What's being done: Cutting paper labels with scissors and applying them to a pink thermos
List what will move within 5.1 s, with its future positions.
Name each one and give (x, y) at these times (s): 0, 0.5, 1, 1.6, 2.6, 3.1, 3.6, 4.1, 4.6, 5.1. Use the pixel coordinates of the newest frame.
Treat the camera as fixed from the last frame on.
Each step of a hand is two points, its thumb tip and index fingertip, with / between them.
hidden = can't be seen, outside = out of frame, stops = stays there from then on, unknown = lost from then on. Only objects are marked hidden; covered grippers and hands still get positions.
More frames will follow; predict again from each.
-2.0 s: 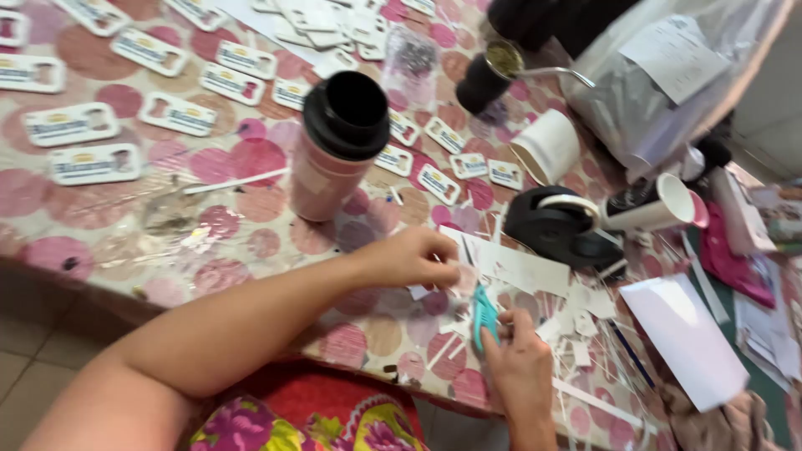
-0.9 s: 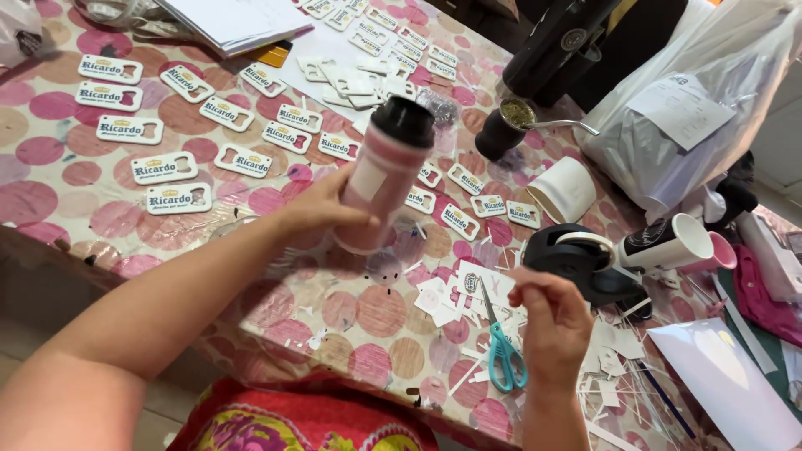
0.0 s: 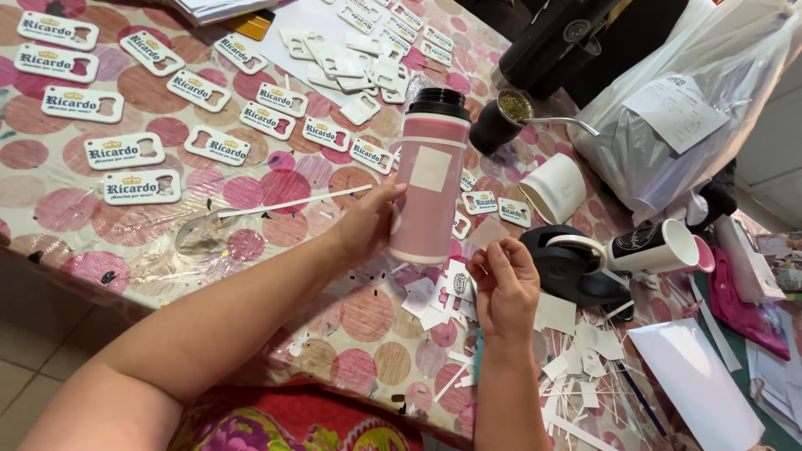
pink thermos with black neck: (429, 178) (429, 178) (425, 187) (396, 173) (407, 175) (408, 187) (414, 193) (416, 197) stops
small white paper label: (489, 233) (475, 235) (483, 238) (491, 242) (484, 245) (482, 247) (444, 252) (415, 260) (417, 259) (423, 254)
left hand: (406, 184)/(421, 166) (405, 188)/(415, 162) (413, 193)/(427, 167) (359, 160)/(414, 174) (382, 165)/(423, 172) (390, 164)/(421, 180) (402, 188)/(415, 182) (409, 195)/(414, 163) (412, 196)/(418, 165) (409, 185)/(413, 157)
right hand: (497, 249)/(498, 244) (485, 248)/(484, 241) (491, 252)/(493, 242) (499, 256)/(502, 248) (494, 260)/(495, 250) (493, 262)/(494, 253) (455, 262)/(460, 250) (425, 268)/(435, 261) (427, 266)/(437, 261) (432, 260)/(443, 256)

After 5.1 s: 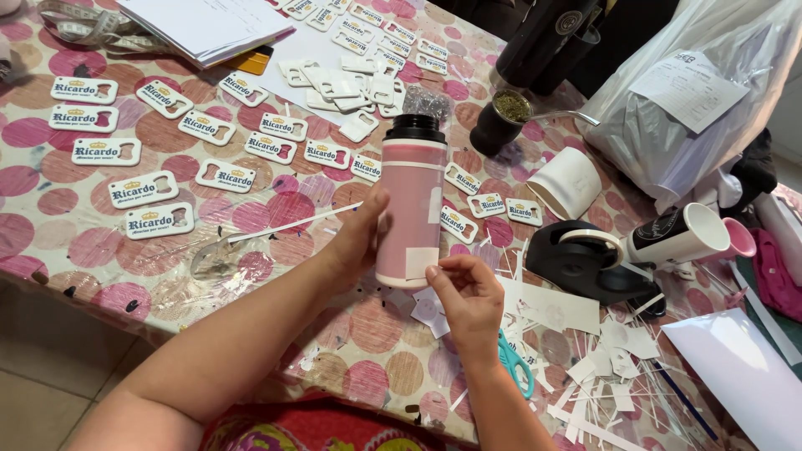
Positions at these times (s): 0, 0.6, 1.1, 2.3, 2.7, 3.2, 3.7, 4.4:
small white paper label: (421, 262) (447, 248) (496, 238) (426, 261) (427, 262) (431, 262) (424, 263) (418, 262)
left hand: (393, 195)/(402, 168) (396, 204)/(400, 175) (396, 204)/(407, 179) (424, 240)/(406, 179) (424, 243)/(408, 181) (428, 259)/(401, 170) (423, 258)/(401, 169) (415, 259)/(403, 170)
right hand: (430, 267)/(441, 263) (461, 262)/(471, 250) (508, 256)/(517, 251) (437, 267)/(448, 261) (435, 268)/(448, 264) (437, 267)/(451, 264) (432, 272)/(442, 260) (428, 276)/(438, 258)

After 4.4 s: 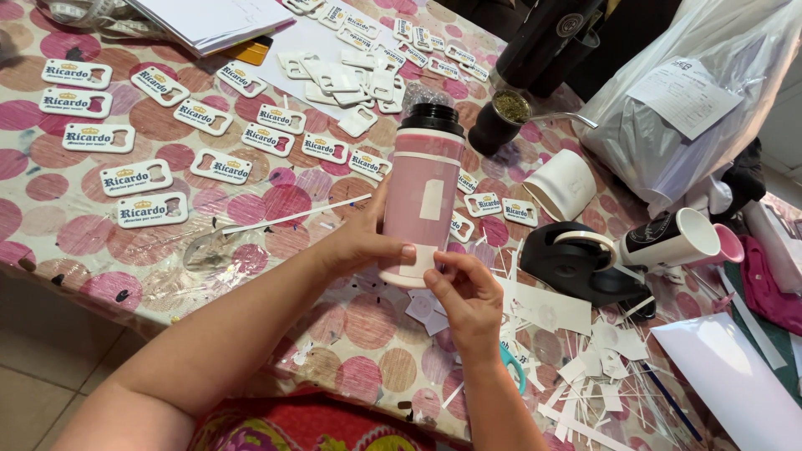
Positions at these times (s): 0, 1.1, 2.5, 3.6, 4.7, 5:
small white paper label: (417, 261) (417, 263) (420, 270) (419, 272) (430, 247) (432, 250)
left hand: (415, 257)/(405, 168) (414, 263)/(403, 166) (416, 270)/(426, 211) (416, 271)/(423, 201) (433, 257)/(410, 186) (432, 248)/(411, 186)
right hand: (427, 275)/(437, 257) (427, 278)/(438, 259) (433, 266)/(441, 231) (426, 265)/(433, 225) (435, 260)/(447, 244) (436, 262)/(451, 237)

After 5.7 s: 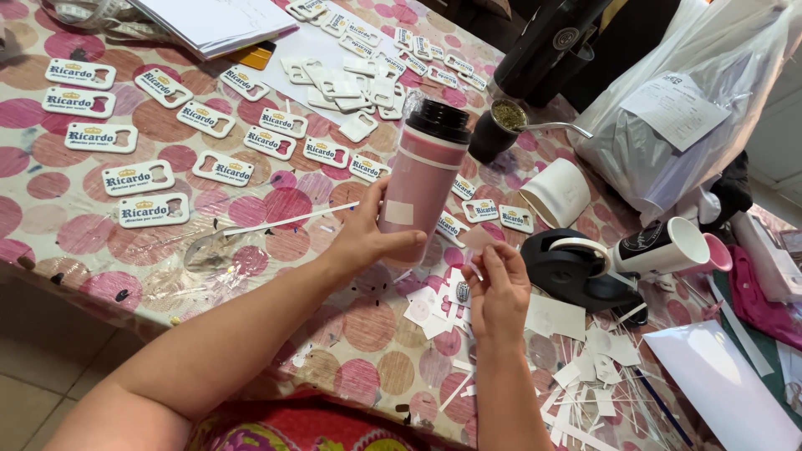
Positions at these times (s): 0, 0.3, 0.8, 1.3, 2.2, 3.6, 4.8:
pink thermos with black neck: (421, 183) (419, 180) (417, 181) (409, 179) (432, 193) (435, 202) (440, 212)
small white paper label: (477, 239) (484, 236) (484, 236) (459, 246) (434, 230) (436, 239) (438, 250)
left hand: (426, 247)/(400, 182) (421, 242)/(389, 175) (424, 240)/(391, 175) (425, 230)/(392, 174) (434, 258)/(402, 172) (435, 265)/(403, 178) (438, 271)/(412, 186)
right hand: (489, 251)/(493, 245) (496, 248)/(499, 244) (498, 249)/(499, 244) (471, 250)/(476, 240) (441, 241)/(458, 216) (449, 230)/(455, 223) (450, 234)/(455, 243)

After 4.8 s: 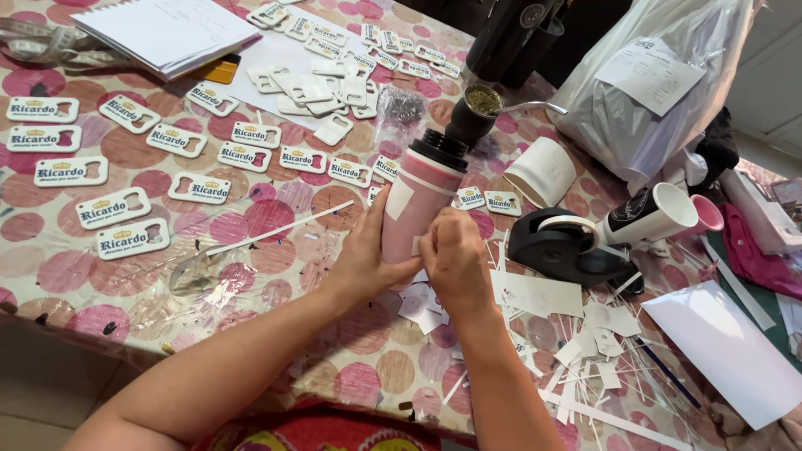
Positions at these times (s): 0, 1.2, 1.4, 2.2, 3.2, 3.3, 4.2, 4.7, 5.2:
pink thermos with black neck: (419, 207) (416, 206) (410, 203) (410, 202) (400, 199) (394, 201) (410, 217) stops
small white paper label: (420, 246) (421, 245) (430, 248) (429, 250) (440, 253) (476, 226) (433, 230) (424, 228) (422, 229)
left hand: (424, 266)/(388, 184) (424, 268)/(387, 185) (425, 266)/(383, 182) (426, 262)/(385, 183) (377, 205)/(397, 187) (362, 200)/(398, 206) (413, 241)/(408, 193) (425, 248)/(409, 194) (423, 243)/(409, 194)
right hand: (430, 228)/(436, 236) (432, 243)/(436, 246) (444, 244)/(438, 221) (431, 238)/(428, 237) (448, 251)/(444, 251) (479, 234)/(532, 221) (448, 232)/(469, 215) (442, 230)/(464, 215) (437, 232)/(464, 215)

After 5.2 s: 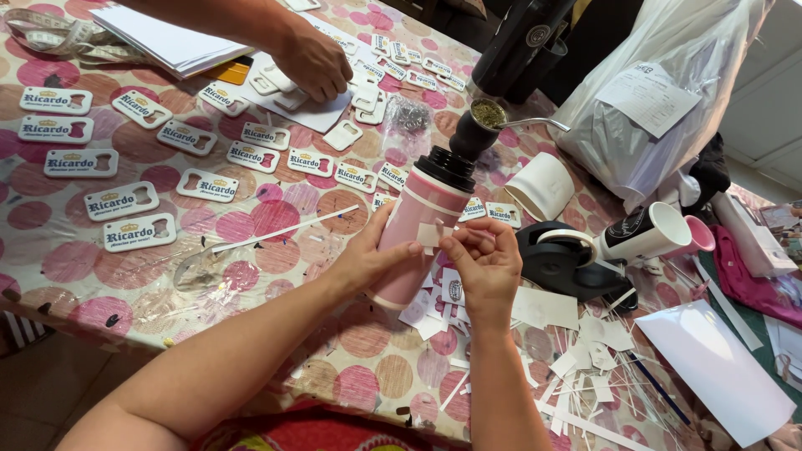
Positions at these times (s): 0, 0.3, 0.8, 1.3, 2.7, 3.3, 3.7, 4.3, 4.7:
pink thermos with black neck: (420, 228) (418, 229) (419, 231) (418, 230) (414, 227) (402, 215) (393, 205) (392, 202) (382, 197)
small white paper label: (429, 234) (427, 236) (425, 236) (424, 227) (423, 229) (403, 209) (395, 200) (396, 199) (385, 189)
left hand: (431, 247)/(417, 199) (431, 248)/(418, 201) (431, 245)/(415, 200) (429, 236)/(423, 201) (432, 242)/(419, 199) (398, 217)/(407, 187) (376, 203)/(396, 198) (365, 191)/(399, 200) (349, 188)/(393, 195)
right hand: (443, 238)/(470, 223) (439, 240)/(467, 226) (437, 240)/(436, 232) (457, 237)/(466, 223) (425, 247)/(427, 226) (427, 256)/(422, 245) (457, 267)/(460, 251) (496, 306)/(492, 290) (461, 298)/(454, 286)

